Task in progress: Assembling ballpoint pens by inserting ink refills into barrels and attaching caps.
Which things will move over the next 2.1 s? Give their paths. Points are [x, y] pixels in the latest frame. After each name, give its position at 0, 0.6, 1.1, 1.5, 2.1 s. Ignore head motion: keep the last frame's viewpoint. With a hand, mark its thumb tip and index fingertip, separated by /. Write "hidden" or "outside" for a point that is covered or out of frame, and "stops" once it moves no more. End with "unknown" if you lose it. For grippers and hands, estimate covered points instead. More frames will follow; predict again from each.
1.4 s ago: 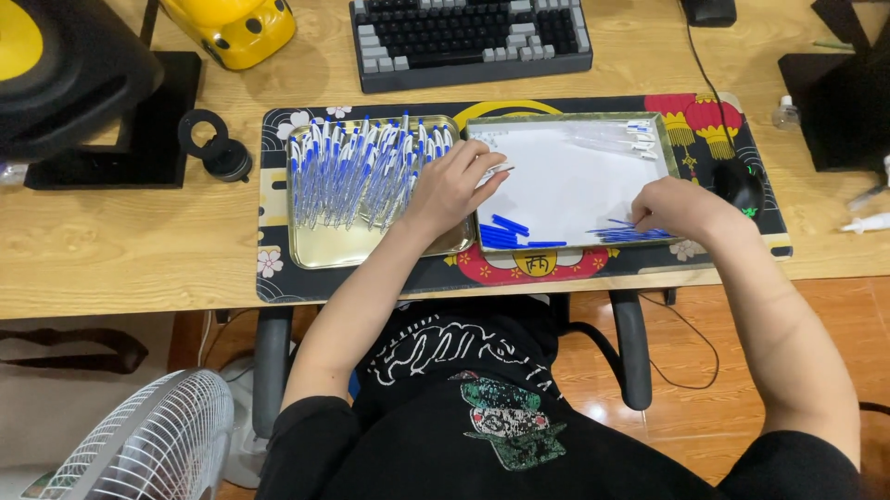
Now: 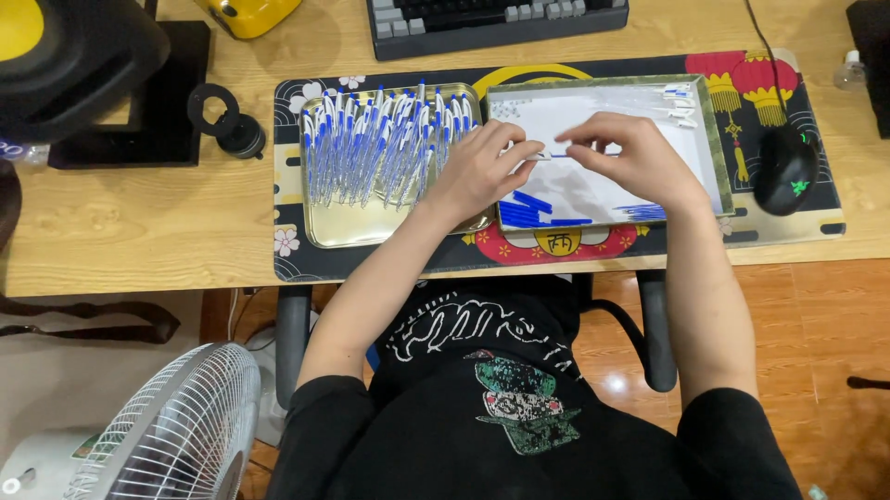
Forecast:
right hand: [571, 152]/[559, 138] [540, 195]/[541, 193] [543, 192]/[546, 190] [546, 204]/[548, 198] [582, 145]/[572, 145]

